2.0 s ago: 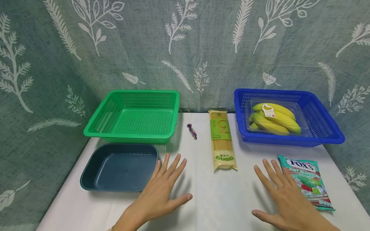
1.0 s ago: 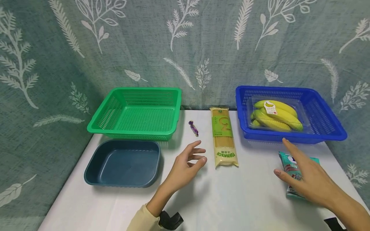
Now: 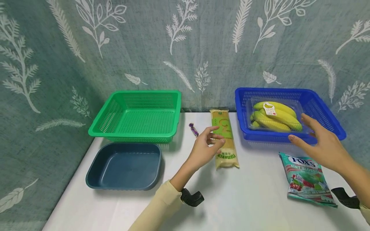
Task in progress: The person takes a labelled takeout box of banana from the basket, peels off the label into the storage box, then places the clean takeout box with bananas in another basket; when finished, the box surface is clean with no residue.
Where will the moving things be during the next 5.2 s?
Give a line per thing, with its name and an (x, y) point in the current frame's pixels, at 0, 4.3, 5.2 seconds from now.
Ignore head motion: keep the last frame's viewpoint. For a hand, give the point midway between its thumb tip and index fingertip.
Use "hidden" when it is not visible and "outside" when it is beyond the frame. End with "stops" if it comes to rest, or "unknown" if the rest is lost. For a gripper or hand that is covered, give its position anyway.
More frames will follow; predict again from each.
clear plastic box of bananas: (276, 116) (276, 110) (283, 103)
white banana sticker label: (269, 109) (264, 106) (273, 96)
left hand: (218, 133) (235, 116) (235, 115)
right hand: (290, 126) (291, 104) (303, 98)

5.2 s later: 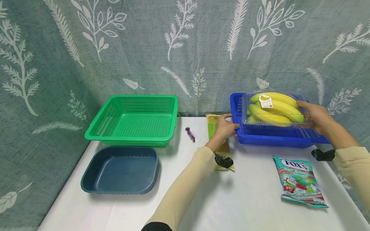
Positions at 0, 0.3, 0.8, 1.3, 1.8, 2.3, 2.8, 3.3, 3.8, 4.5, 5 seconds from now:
clear plastic box of bananas: (276, 108) (277, 107) (275, 106) (267, 106) (255, 108) (245, 109) (236, 113) (228, 120) (221, 131) (216, 162) (214, 179)
white banana sticker label: (266, 101) (266, 99) (263, 99) (256, 100) (244, 102) (235, 102) (226, 107) (218, 113) (211, 125) (206, 157) (205, 173)
left hand: (230, 120) (230, 120) (229, 120) (216, 110) (212, 104) (207, 105) (198, 109) (191, 113) (182, 125) (180, 155) (179, 171)
right hand: (294, 103) (293, 102) (293, 99) (285, 99) (274, 99) (263, 101) (256, 105) (249, 112) (244, 124) (244, 153) (236, 169)

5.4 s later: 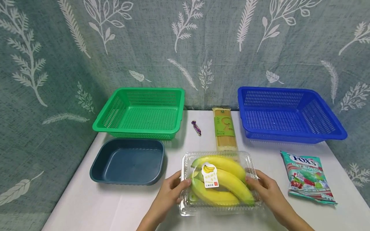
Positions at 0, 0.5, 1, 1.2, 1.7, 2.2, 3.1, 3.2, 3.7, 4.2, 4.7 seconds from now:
white banana sticker label: (210, 176) (209, 178) (208, 178) (208, 178) (209, 178) (209, 178) (209, 179) (209, 179) (209, 180) (209, 181) (209, 183)
left hand: (185, 173) (185, 175) (184, 175) (184, 174) (184, 174) (185, 175) (184, 180) stops
right hand: (239, 172) (237, 176) (237, 178) (236, 178) (241, 157) (210, 164) (198, 170) (199, 170) (201, 170) (203, 173) (202, 176)

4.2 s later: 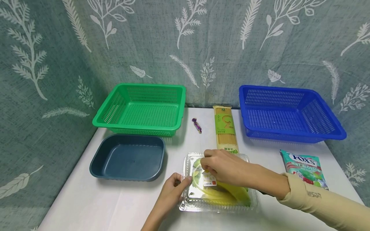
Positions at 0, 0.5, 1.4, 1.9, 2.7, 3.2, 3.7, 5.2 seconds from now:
white banana sticker label: (209, 178) (210, 180) (210, 182) (208, 181) (204, 174) (196, 170) (187, 168) (159, 166)
left hand: (183, 179) (183, 179) (184, 179) (184, 179) (177, 177) (155, 174) (107, 161) (89, 157)
right hand: (204, 170) (203, 173) (206, 179) (206, 176) (199, 167) (193, 163) (183, 161) (157, 157)

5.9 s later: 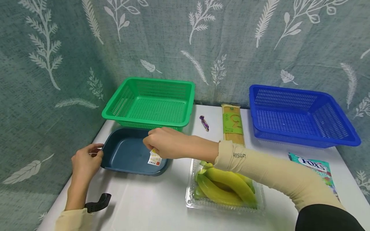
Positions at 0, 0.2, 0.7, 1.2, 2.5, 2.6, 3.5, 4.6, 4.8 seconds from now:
white banana sticker label: (155, 158) (153, 158) (148, 159) (148, 160) (146, 159) (146, 160) (152, 156) stops
left hand: (98, 148) (97, 148) (98, 148) (98, 148) (98, 148) (98, 148) (98, 143) (135, 137) (143, 139)
right hand: (154, 148) (151, 148) (144, 149) (142, 151) (142, 157) (142, 157) (147, 139) (189, 131) (201, 132)

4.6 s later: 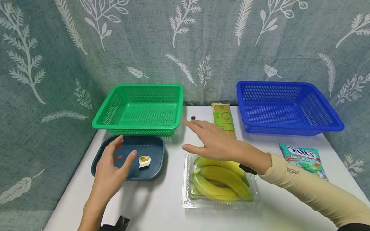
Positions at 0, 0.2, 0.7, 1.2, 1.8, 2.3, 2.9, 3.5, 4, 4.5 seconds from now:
clear plastic box of bananas: (220, 178) (220, 178) (220, 178) (220, 178) (220, 178) (222, 179) (217, 174) (209, 155) (192, 136) (176, 120)
left hand: (126, 144) (134, 145) (147, 148) (169, 157) (182, 168) (188, 171) (183, 166) (173, 150) (155, 131) (141, 116)
right hand: (179, 133) (191, 132) (218, 137) (243, 144) (246, 162) (240, 169) (237, 165) (231, 147) (218, 128) (202, 114)

